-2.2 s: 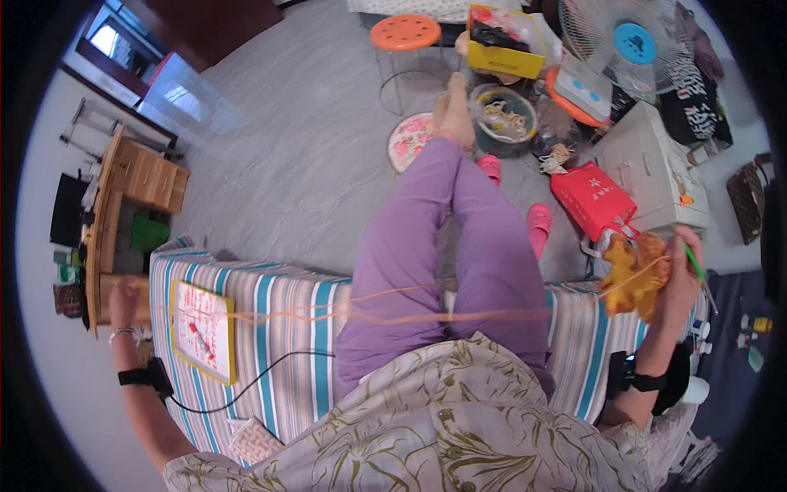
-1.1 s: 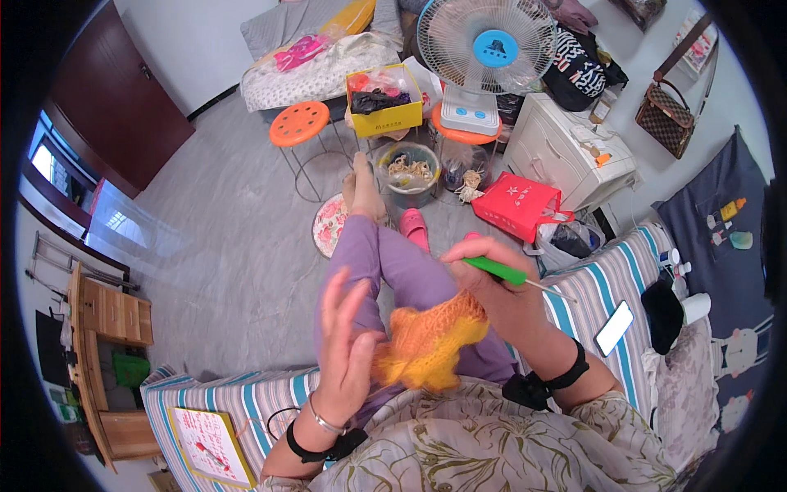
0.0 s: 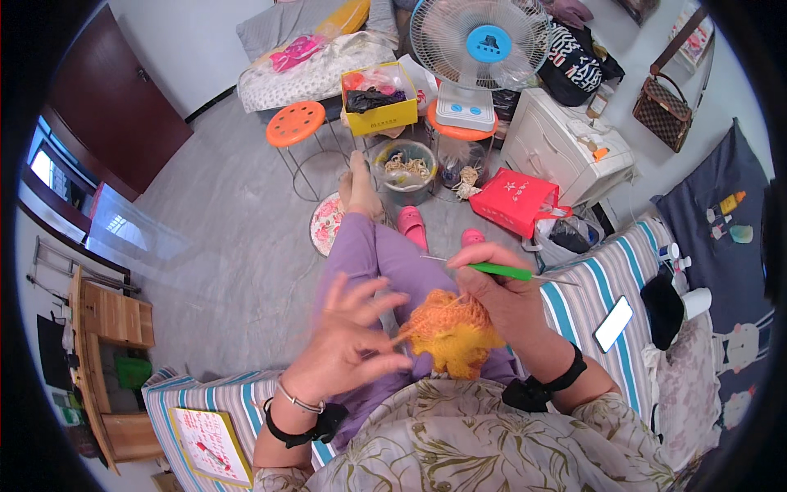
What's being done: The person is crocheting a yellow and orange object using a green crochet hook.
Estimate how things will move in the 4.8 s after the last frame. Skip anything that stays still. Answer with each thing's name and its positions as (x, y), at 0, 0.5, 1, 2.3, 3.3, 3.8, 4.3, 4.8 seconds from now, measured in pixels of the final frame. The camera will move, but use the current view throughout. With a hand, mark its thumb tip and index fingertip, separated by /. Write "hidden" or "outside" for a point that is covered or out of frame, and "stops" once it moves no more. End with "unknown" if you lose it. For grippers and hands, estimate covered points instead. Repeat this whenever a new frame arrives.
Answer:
yellow and orange crochet piece: (451, 332) (432, 344) (431, 332) (454, 315) (446, 317) (456, 313) stops
green crochet hook: (500, 271) (484, 291) (475, 302) (502, 298) (485, 279) (504, 283) (504, 291) (508, 278)
left hand: (402, 357)/(392, 337) (428, 336)/(368, 259) (413, 319)/(334, 262) (418, 314)/(373, 258) (294, 348)/(300, 307) (416, 329)/(402, 330) (412, 335)/(430, 326) (425, 332)/(420, 269)
right hand: (463, 273)/(454, 263) (454, 295)/(442, 279) (459, 307)/(442, 291) (476, 299)/(467, 281) (457, 289)/(442, 284) (475, 288)/(463, 282) (476, 294)/(466, 278) (483, 278)/(470, 269)

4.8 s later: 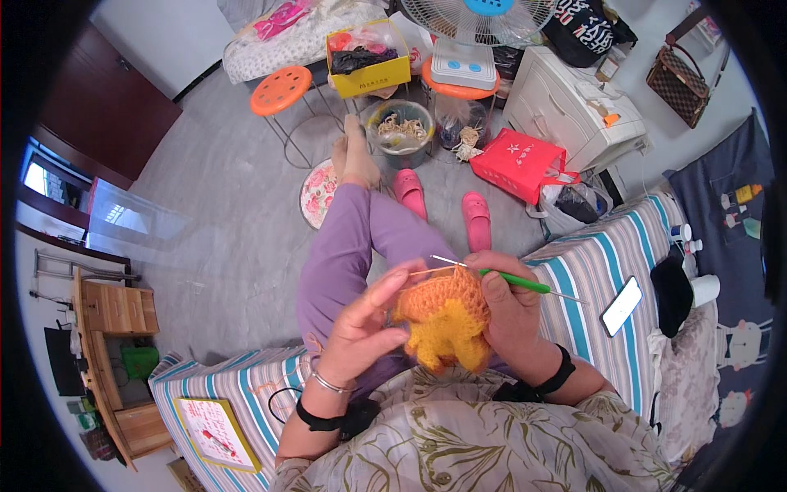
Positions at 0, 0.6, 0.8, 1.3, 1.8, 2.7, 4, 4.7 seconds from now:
yellow and orange crochet piece: (444, 320) (448, 325) (453, 325) (456, 322) (446, 325) (440, 323) (419, 332) (428, 320)
green crochet hook: (512, 280) (502, 284) (505, 293) (507, 261) (490, 271) (506, 252) (485, 278) (494, 285)
left hand: (410, 342)/(402, 266) (431, 304)/(390, 237) (439, 313)/(407, 247) (434, 320)/(408, 253) (429, 319)/(410, 255) (400, 320)/(405, 280) (406, 305)/(411, 290) (404, 326)/(394, 290)
right hand: (481, 280)/(464, 267) (474, 281)/(464, 260) (476, 279)/(468, 259) (485, 267)/(470, 260) (450, 275)/(444, 257) (479, 279)/(464, 281) (457, 299)/(438, 310) (452, 297)/(443, 281)

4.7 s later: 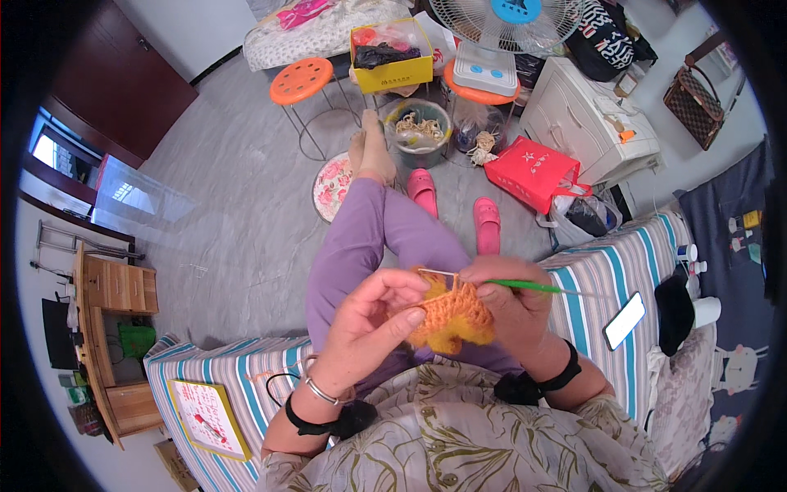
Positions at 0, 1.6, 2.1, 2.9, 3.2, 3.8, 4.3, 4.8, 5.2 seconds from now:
yellow and orange crochet piece: (449, 316) (474, 340) (470, 351) (454, 330) (455, 333) (445, 331) (456, 321) (456, 329) (458, 337)
green crochet hook: (518, 285) (551, 277) (554, 293) (523, 306) (517, 308) (498, 270) (537, 261) (520, 251) (526, 266)
left hand: (423, 321)/(416, 285) (140, 399)/(120, 401) (366, 386)/(389, 315) (443, 304)/(363, 216) (453, 314)/(381, 222) (434, 303)/(379, 223) (437, 322)/(387, 227) (436, 314)/(399, 233) (444, 315)/(441, 271)
right hand: (475, 295)/(468, 278) (516, 295)/(498, 284) (511, 302)/(497, 289) (495, 302)/(480, 283) (480, 309)/(471, 292) (483, 274)/(458, 266) (525, 272)/(489, 280) (514, 261)/(482, 274) (525, 276)/(489, 280)

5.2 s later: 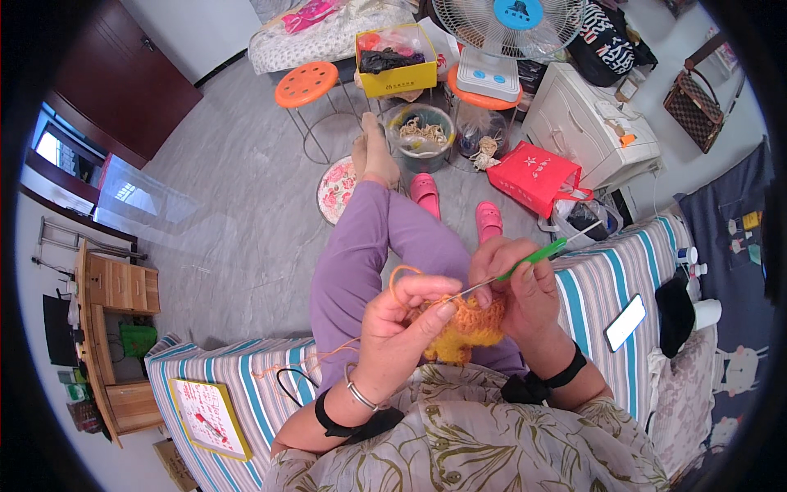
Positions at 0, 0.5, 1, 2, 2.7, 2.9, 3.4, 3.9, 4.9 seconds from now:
yellow and orange crochet piece: (464, 328) (466, 333) (471, 330) (479, 327) (479, 331) (478, 336) (478, 333) (466, 333) (468, 343)
green crochet hook: (529, 260) (534, 252) (540, 260) (550, 261) (553, 287) (541, 302) (526, 288) (508, 276) (522, 259)
left hand: (450, 309)/(447, 266) (445, 305)/(453, 295) (446, 305)/(455, 297) (451, 306)/(463, 301) (459, 306)/(474, 303) (459, 310)/(475, 299) (469, 313)/(430, 243) (457, 308)/(413, 239) (449, 319)/(450, 258)
right hand: (527, 269)/(494, 273) (535, 256)/(501, 259) (536, 270)/(504, 272) (544, 269)/(514, 275) (521, 303)/(506, 303) (509, 315)/(497, 305) (492, 300)/(486, 282) (486, 281)/(473, 274) (519, 260)/(492, 281)

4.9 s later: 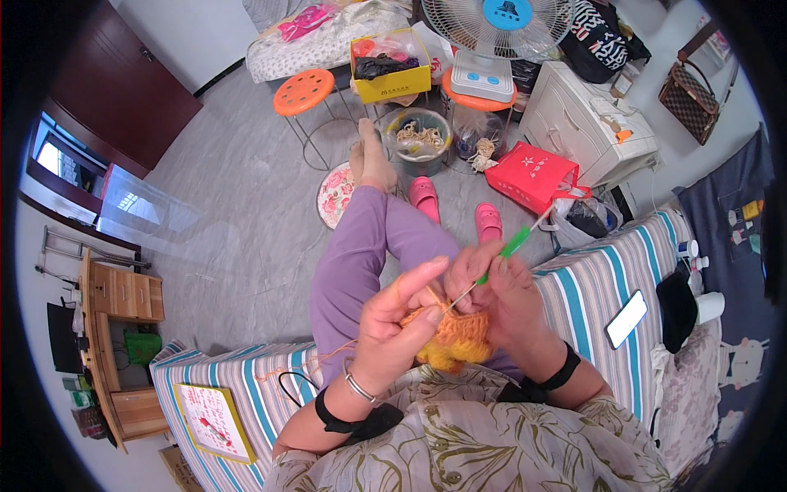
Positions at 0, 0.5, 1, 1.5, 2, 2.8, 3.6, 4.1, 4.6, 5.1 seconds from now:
yellow and orange crochet piece: (454, 338) (465, 322) (456, 346) (445, 353) (441, 323) (422, 312) (424, 301) (421, 314) (430, 285) (425, 308)
green crochet hook: (504, 255) (519, 286) (543, 286) (506, 305) (502, 255) (510, 277) (488, 250) (482, 259) (506, 244) (500, 285)
left hand: (436, 315)/(435, 256) (437, 306)/(441, 259) (397, 346)/(381, 251) (432, 338)/(366, 248) (426, 316)/(387, 230) (406, 301)/(386, 227) (401, 294)/(388, 232) (416, 289)/(406, 231) (424, 317)/(428, 281) (411, 306)/(377, 215)
right hand: (502, 256)/(476, 277) (477, 281)/(477, 261) (513, 289)/(501, 271) (471, 302)/(465, 285) (477, 260)/(462, 244) (465, 291)/(452, 276) (459, 268)/(446, 268) (451, 280)/(435, 285) (456, 254)/(452, 237) (458, 280)/(453, 262)

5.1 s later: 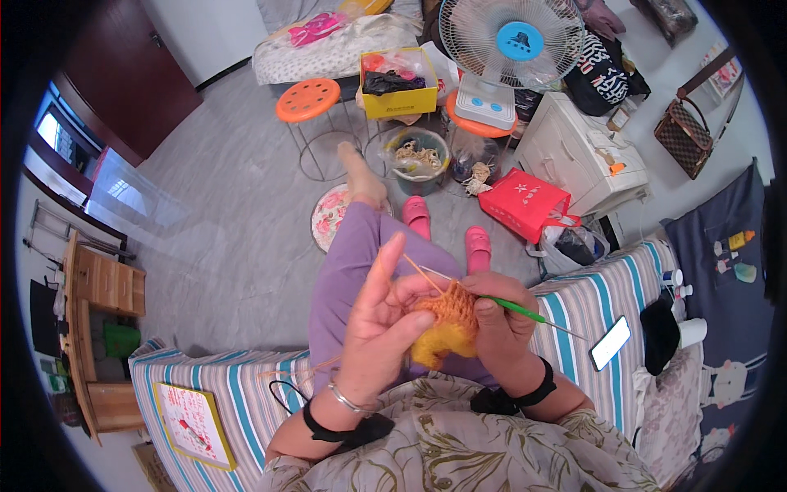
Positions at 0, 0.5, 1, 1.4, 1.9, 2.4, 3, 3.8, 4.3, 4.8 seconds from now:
yellow and orange crochet piece: (445, 326) (443, 335) (444, 340) (438, 332) (436, 326) (434, 332) (446, 321) (453, 339) (456, 344) (447, 341)
green crochet hook: (514, 307) (506, 312) (480, 321) (483, 285) (483, 292) (505, 276) (521, 264) (517, 337) (514, 299) (505, 281)
left hand: (434, 324)/(401, 236) (434, 308)/(384, 234) (439, 308)/(387, 238) (439, 307)/(378, 239) (438, 301)/(386, 242) (425, 321)/(383, 248) (433, 331)/(395, 254) (446, 324)/(417, 259) (447, 324)/(417, 256) (447, 324)/(421, 261)
right hand: (476, 302)/(473, 285) (464, 309)/(466, 291) (444, 302)/(439, 287) (457, 292)/(454, 280) (442, 290)/(444, 280) (478, 285)/(462, 282) (497, 283)/(478, 290) (468, 328)/(469, 312) (467, 306)/(471, 287) (488, 287)/(472, 282)

